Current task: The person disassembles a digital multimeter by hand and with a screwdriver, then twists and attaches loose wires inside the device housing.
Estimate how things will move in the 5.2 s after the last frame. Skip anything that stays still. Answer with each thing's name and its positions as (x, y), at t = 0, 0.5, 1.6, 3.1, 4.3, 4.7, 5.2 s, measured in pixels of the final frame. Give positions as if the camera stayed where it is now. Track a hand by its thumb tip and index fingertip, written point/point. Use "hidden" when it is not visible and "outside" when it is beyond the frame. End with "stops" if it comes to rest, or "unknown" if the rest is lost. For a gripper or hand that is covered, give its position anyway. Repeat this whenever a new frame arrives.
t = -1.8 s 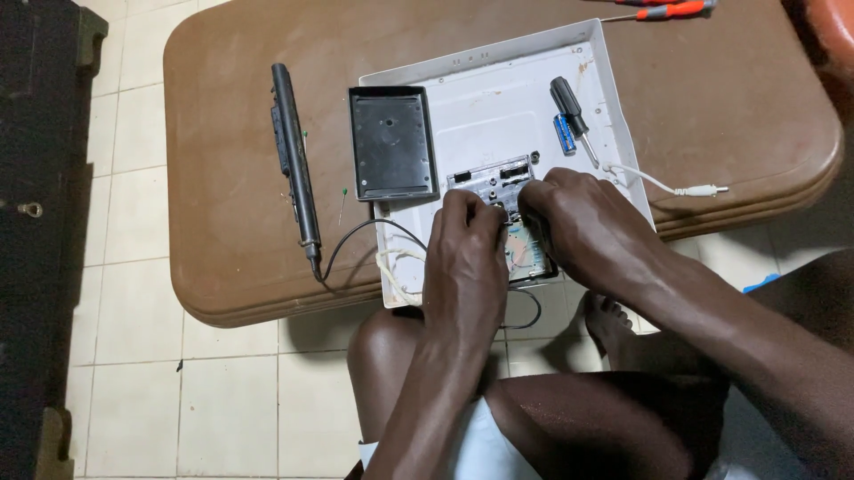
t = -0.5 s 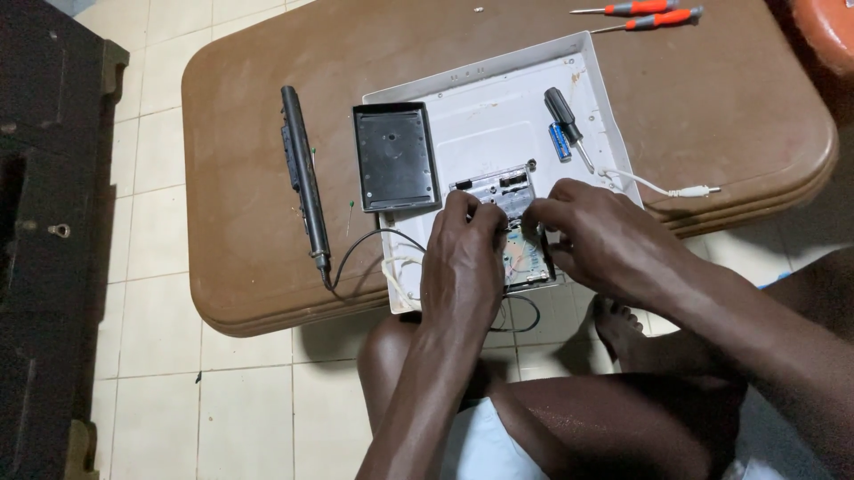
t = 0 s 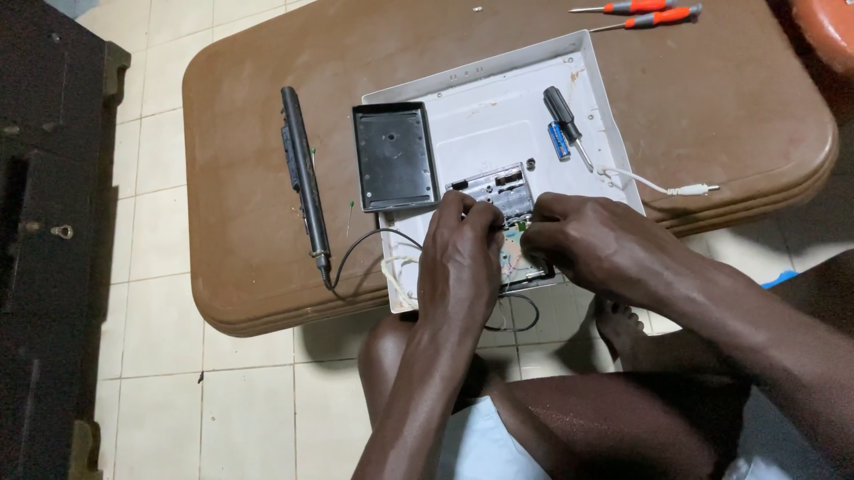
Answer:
open multimeter body with circuit board: (506, 228) (507, 228) (512, 233) (519, 239) (510, 238) (509, 236) (501, 234)
thin white wire: (510, 264) (509, 262) (511, 257) (512, 286) (517, 309) (512, 262) (508, 258)
left hand: (495, 235)/(500, 223) (493, 233)/(500, 223) (483, 222)/(492, 218) (501, 218)/(504, 221) (501, 243)/(511, 237) (502, 246)/(507, 219) (485, 247)/(499, 220)
right hand: (546, 254)/(536, 258) (546, 221)/(536, 222) (540, 219)/(529, 207) (542, 228)/(532, 217) (542, 230)/(537, 213) (536, 224)/(533, 212) (527, 227)/(517, 232)

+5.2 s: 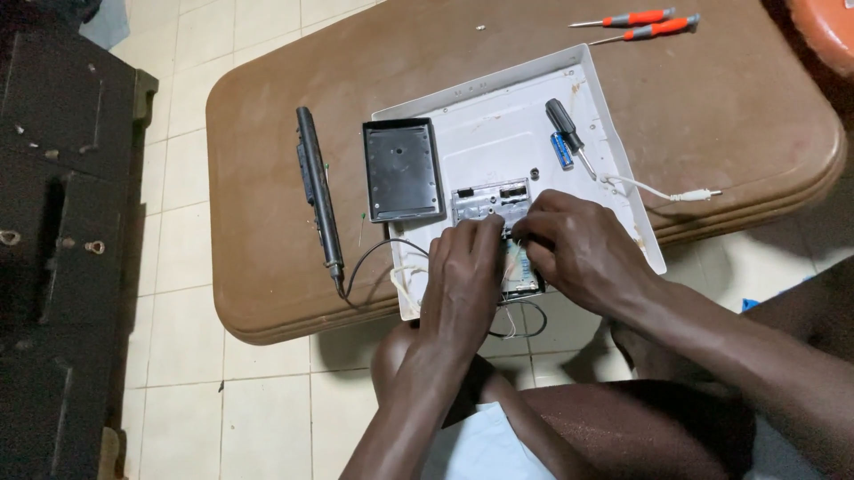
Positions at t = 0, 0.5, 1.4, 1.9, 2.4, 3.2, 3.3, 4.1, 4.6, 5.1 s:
open multimeter body with circuit board: (503, 243) (486, 247) (480, 252) (478, 253) stops
thin white wire: (510, 267) (501, 271) (500, 247) (501, 248) (498, 249) (494, 243) (492, 245) (487, 255) (487, 251) (492, 249)
left hand: (488, 257)/(501, 229) (493, 249)/(505, 237) (471, 253)/(486, 240) (478, 245)/(479, 237) (486, 246)/(478, 234) (485, 239)/(482, 225) (480, 239)/(479, 224) (472, 254)/(478, 243) (467, 251)/(475, 255) (471, 255)/(479, 256)
right hand: (529, 236)/(519, 241) (529, 239)/(516, 238) (520, 255)/(516, 239) (502, 235)/(505, 235) (498, 237)/(488, 232) (498, 242)/(494, 228) (491, 242)/(488, 229) (493, 234)/(486, 227) (498, 232)/(494, 229) (496, 229)/(500, 228)

